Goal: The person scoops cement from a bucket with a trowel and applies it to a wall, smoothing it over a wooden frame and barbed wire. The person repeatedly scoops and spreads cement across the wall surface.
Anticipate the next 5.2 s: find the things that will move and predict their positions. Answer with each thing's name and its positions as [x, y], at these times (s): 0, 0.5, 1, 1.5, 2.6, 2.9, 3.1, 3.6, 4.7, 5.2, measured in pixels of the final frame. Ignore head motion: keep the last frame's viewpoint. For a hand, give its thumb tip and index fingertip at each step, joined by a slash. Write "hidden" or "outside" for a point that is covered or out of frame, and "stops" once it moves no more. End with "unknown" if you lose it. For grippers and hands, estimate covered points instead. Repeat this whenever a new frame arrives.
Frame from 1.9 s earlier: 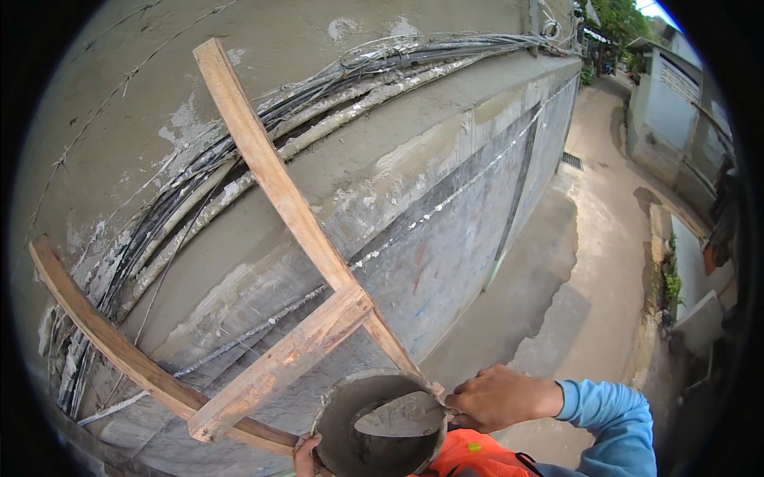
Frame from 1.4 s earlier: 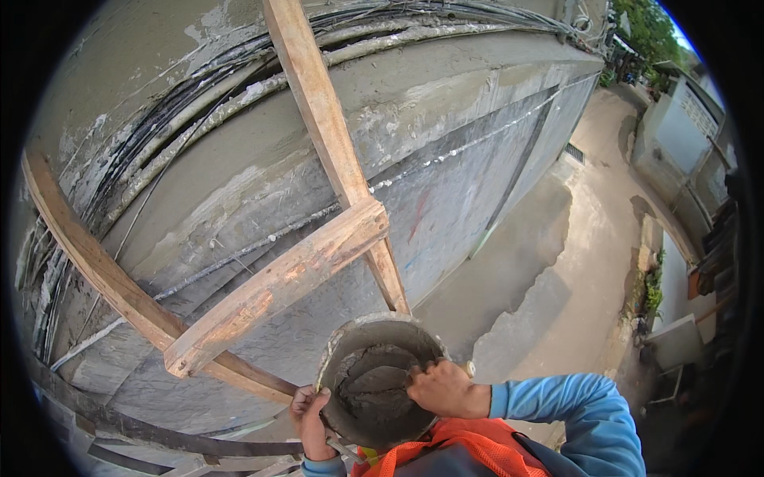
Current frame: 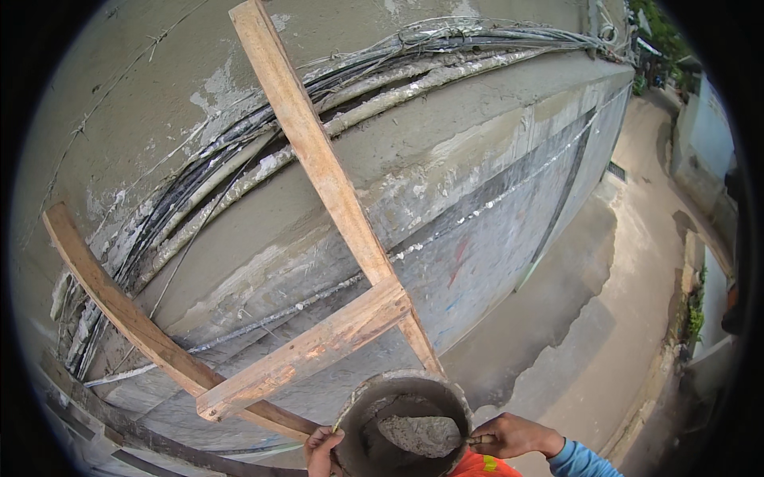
metal trowel: [425, 435] [510, 372] [407, 17] outside [420, 442] [405, 449] [411, 449] [490, 319] [418, 15] [398, 158]
round cement bucket: [402, 428] [397, 405] [401, 408] [397, 415] [408, 431] [411, 431] [413, 429] [404, 423] [403, 411] [398, 421]
left hand: [337, 434]/[336, 432] [333, 433]/[332, 434] [340, 439]/[338, 442] [335, 449]/[335, 449] [358, 436]/[353, 436] [365, 436]/[359, 437] [363, 434]/[358, 435] [341, 434]/[340, 435] [346, 436]/[341, 436] [333, 431]/[332, 432]
right hand: [475, 450]/[468, 442] [561, 380]/[554, 383] [500, 30]/[505, 48] outside [448, 437]/[450, 428] [439, 453]/[442, 446] [456, 451]/[461, 449] [563, 307]/[562, 315] [490, 59]/[496, 64] [449, 169]/[468, 182]

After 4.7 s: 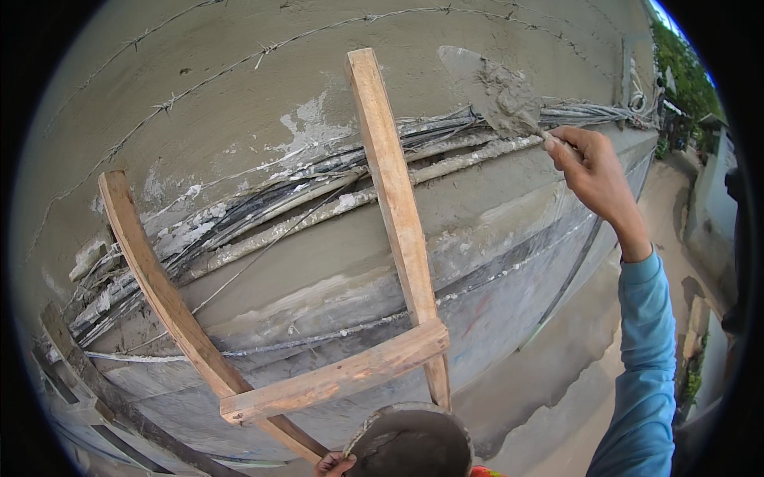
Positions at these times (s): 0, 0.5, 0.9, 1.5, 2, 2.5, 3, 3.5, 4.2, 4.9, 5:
metal trowel: [497, 95] [458, 216] [457, 213] [458, 223] [441, 225] [468, 233] [490, 282] [469, 313] [502, 344] stops
round cement bucket: [409, 444] [404, 453] [403, 455] [401, 454] [405, 453] [401, 454] [392, 459] stops
left hand: [350, 460]/[345, 460] [338, 455]/[337, 455] [337, 455]/[335, 456] [336, 451]/[333, 453] [343, 452]/[340, 451] [341, 450]/[337, 447] [334, 461]/[334, 464] [331, 472]/[321, 471] [332, 207]/[338, 127] [322, 212]/[333, 138] [318, 214]/[330, 137]
right hand: [548, 147]/[550, 148] [499, 233]/[510, 245] [493, 229]/[509, 244] [506, 239]/[514, 258] [471, 232]/[483, 241] [523, 235]/[532, 256] [514, 324]/[511, 348] [472, 372]/[480, 380] [494, 391]/[498, 400] stops

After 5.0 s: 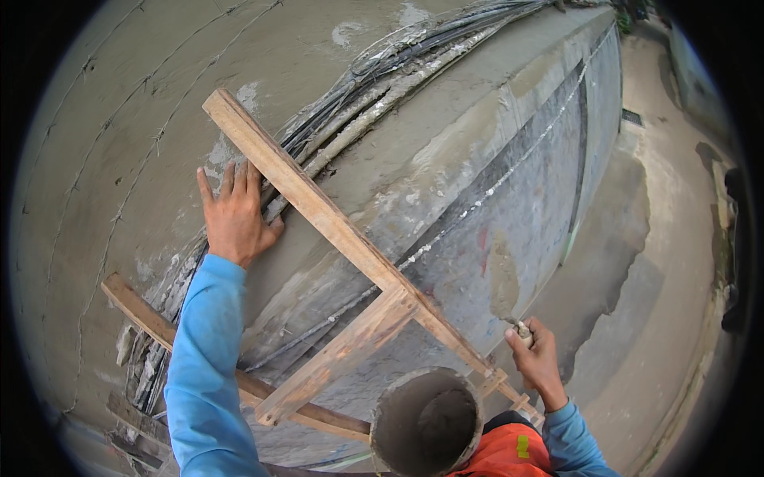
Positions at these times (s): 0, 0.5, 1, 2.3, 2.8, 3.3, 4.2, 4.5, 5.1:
metal trowel: [504, 281] [494, 282] [456, 228] [363, 158] [374, 173] [337, 180] [343, 182] [353, 179] [356, 162]
left hand: [272, 227]/[249, 162] [266, 224]/[245, 153] [260, 217]/[249, 167] stops
right hand: [508, 332]/[516, 339] [500, 334]/[512, 339] [495, 281]/[502, 281] [406, 172]/[403, 167] [439, 187]/[445, 189] [385, 193]/[384, 192] [396, 197]/[390, 192] [413, 192]/[413, 192] [399, 181]/[396, 175]

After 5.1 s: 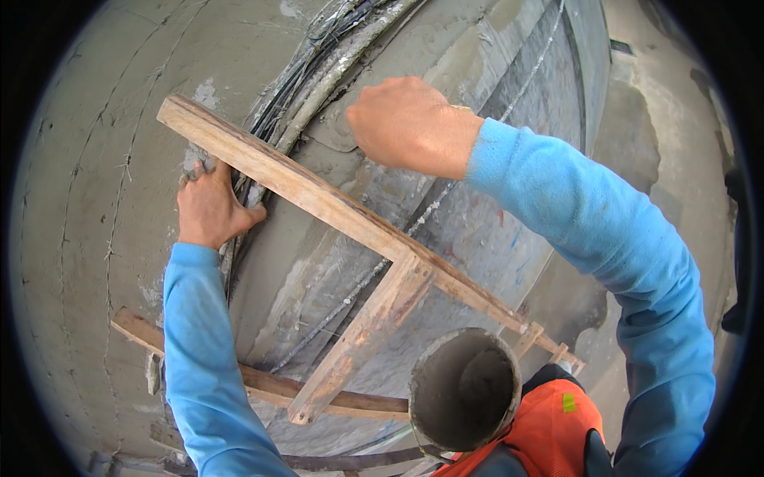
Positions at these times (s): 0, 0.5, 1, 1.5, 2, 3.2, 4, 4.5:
metal trowel: [334, 129] [383, 109] [358, 107] [348, 157] [358, 138] [371, 126] [353, 119] [348, 122]
left hand: [250, 208]/[223, 165] [255, 210]/[222, 150] [256, 211]/[224, 144] [255, 209]/[224, 143] [262, 197]/[235, 138] [264, 193]/[231, 123] [258, 202]/[227, 134] [262, 200]/[229, 129]
right hand: [386, 138]/[382, 133] [446, 101]/[452, 99] [414, 101]/[414, 99] [407, 142]/[431, 137] [383, 112]/[396, 102] [379, 99]/[392, 85] [353, 110]/[371, 92] [353, 116]/[361, 103]

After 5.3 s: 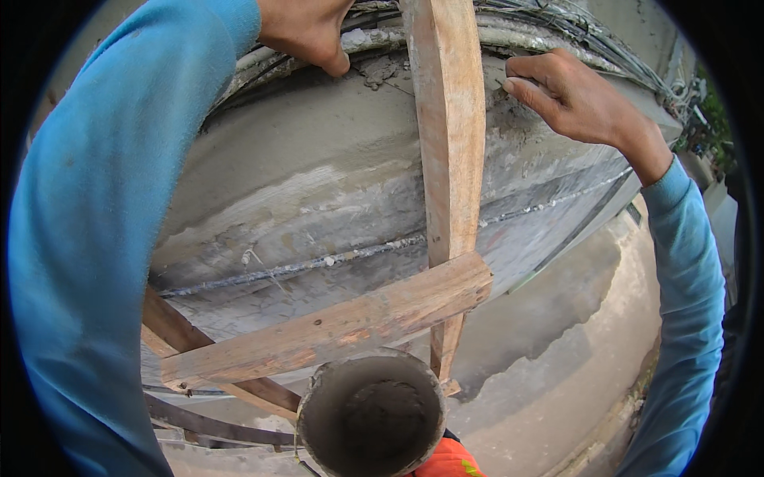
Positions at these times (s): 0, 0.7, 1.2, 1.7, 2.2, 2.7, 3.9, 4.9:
metal trowel: [494, 86] [511, 83] [493, 75] [510, 98] [510, 98] [477, 93] [586, 102] [582, 90]
left hand: [332, 54]/outside [298, 54]/outside [291, 54]/outside [297, 55]/outside stops
right hand: [508, 85]/[518, 84] [562, 117]/[556, 114] [547, 123]/[542, 131] [559, 146]/[563, 161] [567, 138]/[566, 143] [526, 145]/[524, 144] [613, 143]/[614, 171] [605, 127]/[604, 149]

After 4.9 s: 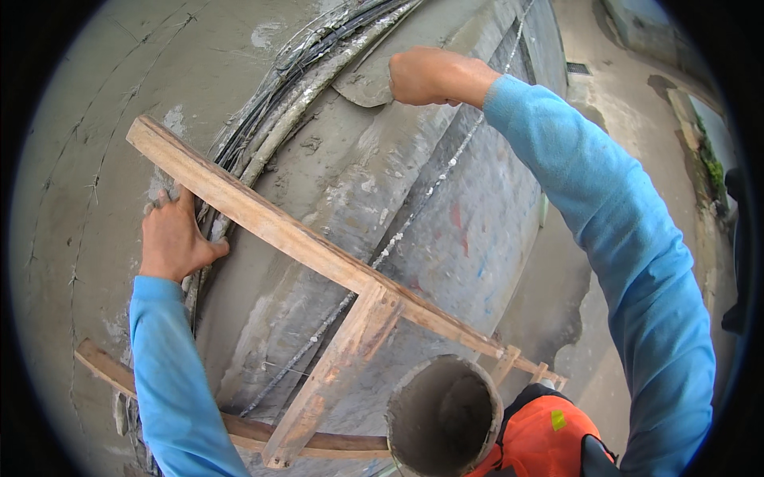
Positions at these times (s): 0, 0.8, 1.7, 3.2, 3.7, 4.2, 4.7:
metal trowel: [365, 83] [388, 88] [322, 173] [584, 335] [527, 281] [461, 392] [456, 402]
round cement bucket: [444, 416] [444, 416] [444, 416] [444, 416] [437, 408] [453, 407] [468, 406]
left hand: [213, 244]/[182, 183] [216, 242]/[181, 177] [218, 243]/[183, 177] [274, 388]/[271, 398] [385, 451]/[374, 445] [408, 445]/[392, 437] [437, 459]/[423, 449]
right hand: [406, 85]/[427, 96] [428, 89]/[448, 92] [371, 176]/[397, 180] [597, 344]/[598, 348] [563, 314]/[567, 315] [521, 386]/[516, 377] [486, 392]/[491, 386]

